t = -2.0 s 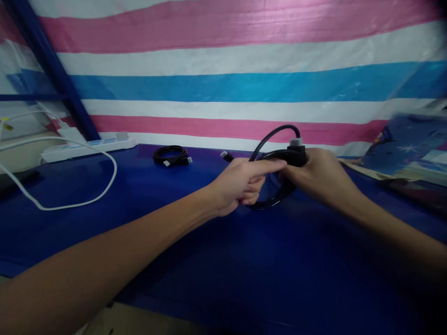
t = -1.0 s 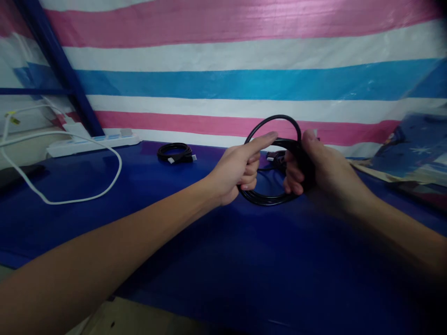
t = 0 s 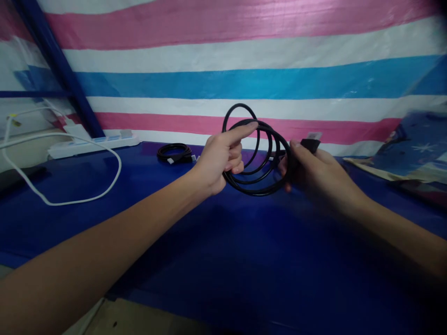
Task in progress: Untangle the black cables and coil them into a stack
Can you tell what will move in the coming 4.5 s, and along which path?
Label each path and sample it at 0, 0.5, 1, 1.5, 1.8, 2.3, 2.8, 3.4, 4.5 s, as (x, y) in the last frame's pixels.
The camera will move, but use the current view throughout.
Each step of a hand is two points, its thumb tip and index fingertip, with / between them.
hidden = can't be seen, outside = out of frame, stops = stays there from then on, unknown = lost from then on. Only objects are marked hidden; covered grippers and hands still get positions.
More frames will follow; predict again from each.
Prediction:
black HDMI cable: (257, 155) (255, 159) (250, 158) (267, 159) (287, 165) (285, 179) (286, 169) (297, 151) (283, 172)
left hand: (258, 121)/(231, 145) (268, 127)/(239, 156) (258, 127)/(237, 153) (270, 121)/(242, 158) (297, 136)/(267, 167) (302, 170)/(284, 176) (293, 153)/(272, 154) (323, 189)/(315, 176) (341, 220)/(272, 218)
right hand: (285, 139)/(280, 163) (264, 176)/(271, 162) (266, 189)/(276, 182) (278, 153)/(280, 150) (285, 146)/(299, 154) (290, 160)/(291, 159) (292, 149)/(300, 154) (299, 147)/(297, 149) (266, 169)/(262, 172)

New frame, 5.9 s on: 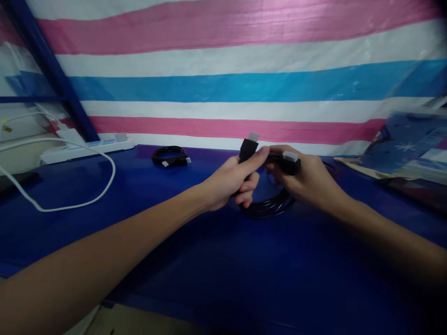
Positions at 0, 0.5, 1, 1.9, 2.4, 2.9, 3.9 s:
black HDMI cable: (269, 181) (265, 179) (274, 171) (276, 169) (268, 163) (284, 154) (279, 173)
left hand: (277, 150)/(270, 175) (294, 149)/(269, 158) (304, 199)/(271, 168) (283, 175)/(267, 184) (255, 156)/(231, 160) (269, 166)/(236, 172) (287, 145)/(246, 184)
right hand: (265, 165)/(259, 153) (250, 190)/(273, 202) (261, 191)/(287, 188) (282, 135)/(298, 159) (261, 168)/(267, 170) (272, 157)/(284, 175) (265, 174)/(290, 182)

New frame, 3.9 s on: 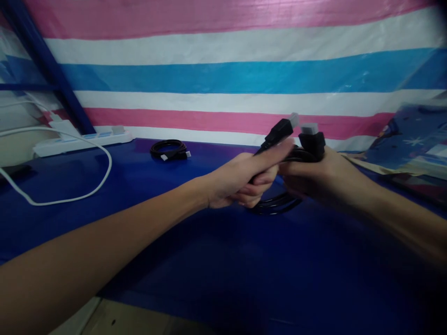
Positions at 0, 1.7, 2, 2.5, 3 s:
black HDMI cable: (286, 166) (283, 172) (271, 151) (260, 167) (270, 155)
left hand: (298, 133)/(251, 177) (345, 210)/(289, 224) (261, 129)/(238, 152) (258, 153)/(248, 165) (269, 151)/(268, 154)
right hand: (271, 167)/(297, 175) (265, 162)/(271, 169) (276, 145)/(273, 153) (272, 163)/(274, 162) (276, 154)/(275, 145)

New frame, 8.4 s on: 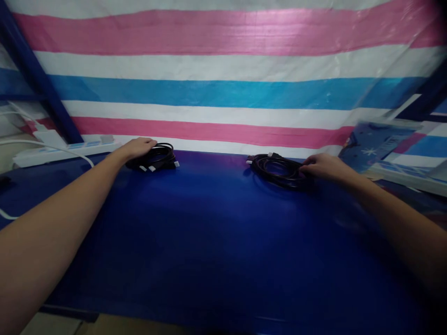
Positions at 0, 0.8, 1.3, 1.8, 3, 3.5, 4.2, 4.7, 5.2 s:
black HDMI cable: (279, 170) (279, 170) (281, 171) (290, 158) (266, 165) (245, 168) (238, 169) (236, 167) (235, 171)
left hand: (158, 141)/(156, 144) (148, 146)/(147, 144) (139, 134)/(139, 132) (197, 105)/(198, 96) (236, 171)/(246, 173) (236, 157)/(228, 159) (231, 137)/(210, 161) (233, 131)/(221, 162) (240, 144)/(231, 164)
right hand: (297, 169)/(304, 172) (296, 169)/(303, 172) (300, 165)/(307, 169) (309, 130)/(307, 127) (247, 165)/(249, 175) (239, 180)/(241, 174) (237, 183)/(239, 177) (245, 172)/(243, 171) (241, 174)/(239, 159)

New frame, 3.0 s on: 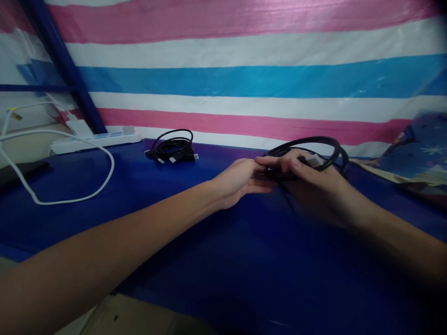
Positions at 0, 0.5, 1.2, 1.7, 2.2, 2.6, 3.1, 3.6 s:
black HDMI cable: (307, 160) (279, 163) (272, 163) (270, 161) (266, 166) (271, 164) (259, 160) (283, 161)
left hand: (267, 166)/(280, 168) (271, 149)/(261, 152) (269, 126)/(243, 153) (274, 118)/(255, 154) (280, 133)/(266, 157) (284, 135)/(266, 170) (327, 161)/(278, 196) (278, 186)/(278, 185)
right hand: (288, 159)/(288, 170) (273, 176)/(274, 170) (272, 178)/(272, 172) (281, 167)/(276, 166) (274, 169)/(269, 152) (294, 151)/(287, 138) (292, 174)/(278, 162) unknown

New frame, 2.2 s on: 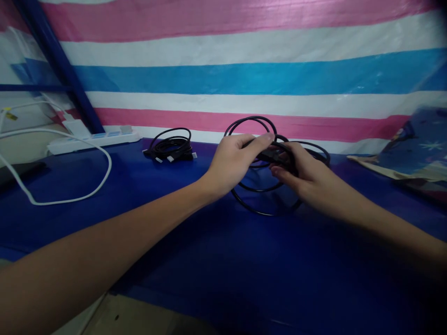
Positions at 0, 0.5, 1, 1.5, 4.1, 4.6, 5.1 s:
black HDMI cable: (264, 163) (269, 161) (257, 157) (281, 157) (266, 161) (269, 159) (272, 155)
left hand: (277, 130)/(264, 154) (281, 131)/(263, 168) (324, 156)/(276, 193) (276, 183)/(276, 182) (280, 175)/(269, 177) (281, 173)/(271, 178) (284, 155)/(281, 167)
right hand: (272, 166)/(267, 149) (291, 147)/(284, 135) (291, 171)/(277, 159) unknown

